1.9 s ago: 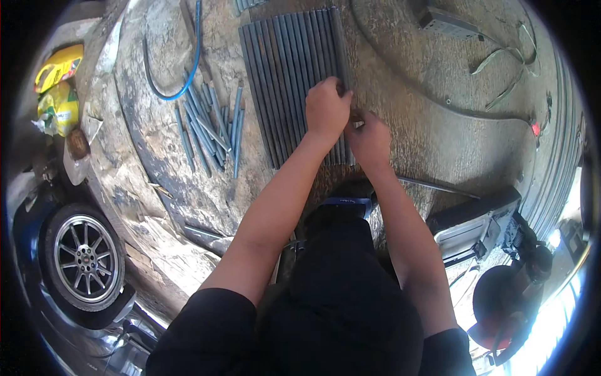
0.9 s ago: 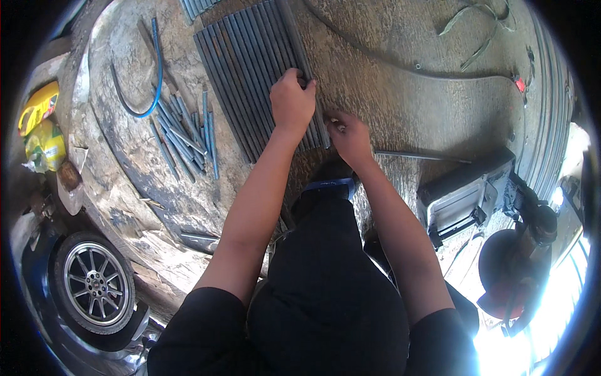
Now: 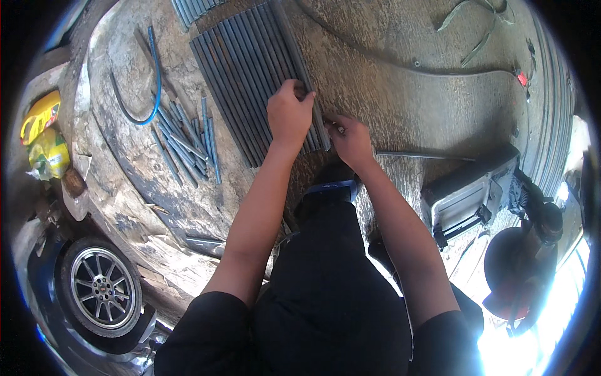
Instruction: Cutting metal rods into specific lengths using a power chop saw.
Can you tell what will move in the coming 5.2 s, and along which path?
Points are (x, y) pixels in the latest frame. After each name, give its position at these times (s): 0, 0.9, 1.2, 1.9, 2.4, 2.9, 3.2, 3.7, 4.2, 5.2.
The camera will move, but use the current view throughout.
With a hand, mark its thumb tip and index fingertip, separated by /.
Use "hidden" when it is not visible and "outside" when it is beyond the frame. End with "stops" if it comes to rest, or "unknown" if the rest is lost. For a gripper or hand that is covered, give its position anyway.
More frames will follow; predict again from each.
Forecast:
red chop saw with grey base: (507, 226) (507, 226) (507, 226) (507, 236) (502, 220) (498, 231) (500, 228) (504, 269) (522, 277) (522, 274)
long metal rod: hidden hidden hidden (464, 329) (464, 329) (464, 329) (464, 329) (464, 329) (469, 292) (480, 290)
left hand: (311, 92)/(300, 86) (312, 95)/(300, 90) (327, 93)/(310, 80) (530, 318)/(541, 319) (521, 321)/(523, 320) (514, 321)/(517, 328) (516, 318)/(523, 323) (521, 326)/(522, 333) (538, 326)/(539, 335) (543, 325)/(549, 329)
right hand: (331, 127)/(329, 117) (334, 126)/(328, 116) (349, 121)/(350, 111) (422, 246)/(420, 238) (419, 216)/(418, 213) (416, 221)/(414, 223) (424, 229)/(418, 223) (474, 269)/(473, 267) (465, 250)/(459, 248) (465, 232)/(464, 227)

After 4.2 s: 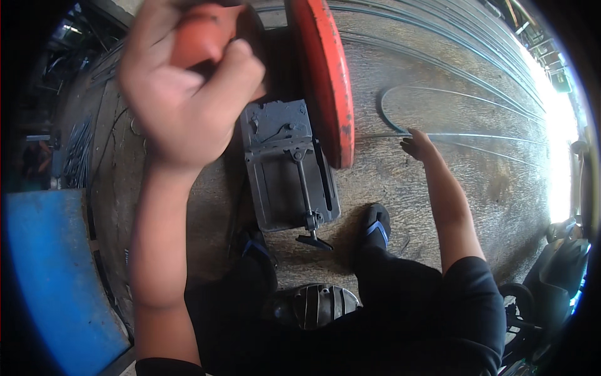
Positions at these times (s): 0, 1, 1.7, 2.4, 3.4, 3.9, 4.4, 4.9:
red chop saw with grey base: (286, 118) (290, 110) (297, 108) (289, 116) (271, 108) (278, 106) (274, 112) (269, 110)
long metal rod: (451, 134) (421, 132) (420, 134) (400, 123) (394, 129) (385, 121) (360, 122) (369, 121)
left hand: (235, 54)/(234, 4) (216, 36)/outside (196, 31)/outside (187, 21)/outside (247, 35)/outside (250, 40)/outside (228, 65)/outside (237, 52)/outside
right hand: (407, 128)/(408, 134) (375, 134)/(368, 135) (403, 133)/(397, 132) (333, 210)/(334, 204) (374, 134)/(372, 138) (361, 136)/(358, 140) (364, 144)/(362, 145) (373, 133)/(371, 136)

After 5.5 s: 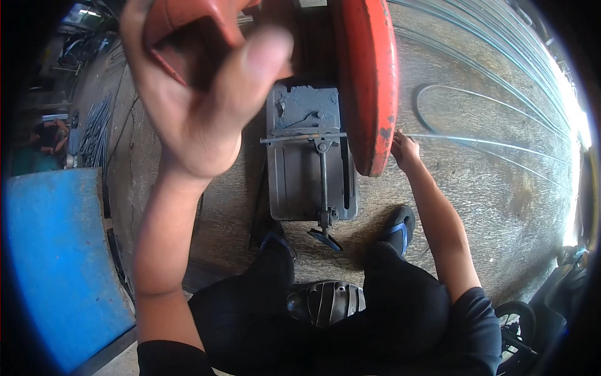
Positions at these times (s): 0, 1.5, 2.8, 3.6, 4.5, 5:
long metal rod: (441, 136) (442, 119) (522, 153) (545, 184) (553, 203) (526, 184)
left hand: (234, 39)/outside (285, 142)/(286, 146) (379, 138)/(374, 140) (377, 142)/(369, 144) (376, 141)/(367, 143) (366, 140)/(362, 137)
right hand: (399, 131)/(396, 133) (447, 134)/(443, 134) (462, 143)/(459, 143) (460, 157)/(458, 158) (465, 162)/(464, 163) (449, 148)/(447, 147)

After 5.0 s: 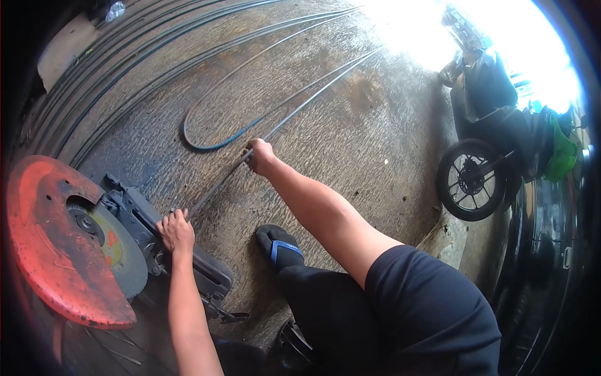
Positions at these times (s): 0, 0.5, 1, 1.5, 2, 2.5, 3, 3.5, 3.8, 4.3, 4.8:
long metal rod: (268, 137) (230, 161) (182, 206) (228, 159) (245, 143) (224, 146) (194, 189) (195, 201) stops
short metal rod: hidden hidden hidden hidden hidden hidden hidden (162, 327) (162, 327) (152, 339) (136, 298)
left hand: (184, 217)/(180, 218) (196, 238)/(189, 233) (140, 293)/(139, 293) (131, 294)/(133, 293) (127, 290)/(133, 289) (131, 284)/(135, 285) (136, 281)/(137, 282) (155, 321)/(157, 326) (189, 326)/(181, 325) (170, 352)/(164, 351) (140, 322)/(134, 309)
right hand: (248, 142)/(247, 143) (243, 152)/(239, 158) (214, 170)/(215, 176) (208, 174)/(215, 180) (216, 169)/(221, 168) (236, 142)/(240, 144) (233, 149)/(237, 150) (174, 258)/(179, 254) (170, 293)/(170, 287) (194, 291)/(194, 286) (197, 236)/(198, 230)

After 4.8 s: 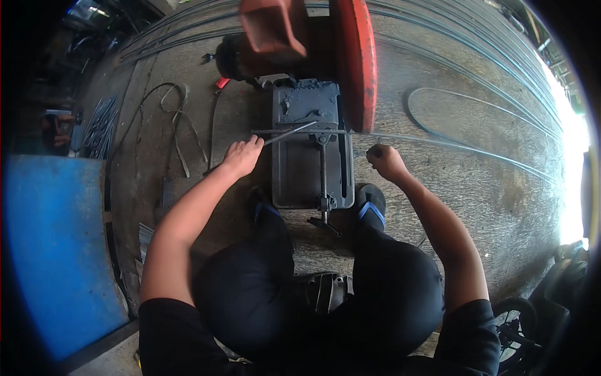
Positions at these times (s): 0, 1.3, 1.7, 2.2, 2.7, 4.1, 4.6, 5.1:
long metal rod: (427, 141) (366, 136) (438, 144) (440, 143) (443, 143) stops
short metal rod: (277, 138) (296, 139) stops
left hand: (250, 153)/(257, 143) (263, 140)/(263, 139) (262, 138)/(261, 138) (260, 136)/(259, 137) (259, 136)/(257, 136) (254, 137)/(253, 138) stops
right hand: (369, 156)/(369, 154) (415, 133)/(422, 125) (416, 128)/(416, 125) (412, 129)/(411, 126) (419, 130)/(417, 126) (402, 137)/(393, 134) (401, 136)/(392, 134) (395, 136)/(387, 136)

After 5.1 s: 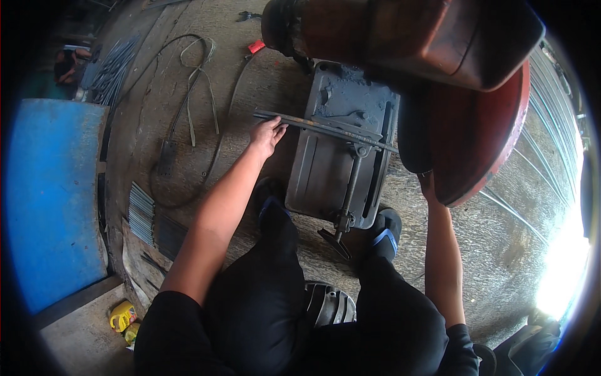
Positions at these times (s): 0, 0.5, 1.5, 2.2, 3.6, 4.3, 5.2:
red chop saw with grey base: (370, 86) (370, 86) (370, 86) (370, 86) (370, 86) (373, 85) (363, 129)
long metal rod: (481, 192) (477, 190) (467, 183) (475, 187) stops
right hand: (429, 161)/(420, 157) (441, 162)/(435, 159) (432, 161)/(426, 159) (448, 167)/(443, 164) (440, 164)/(433, 161) unknown

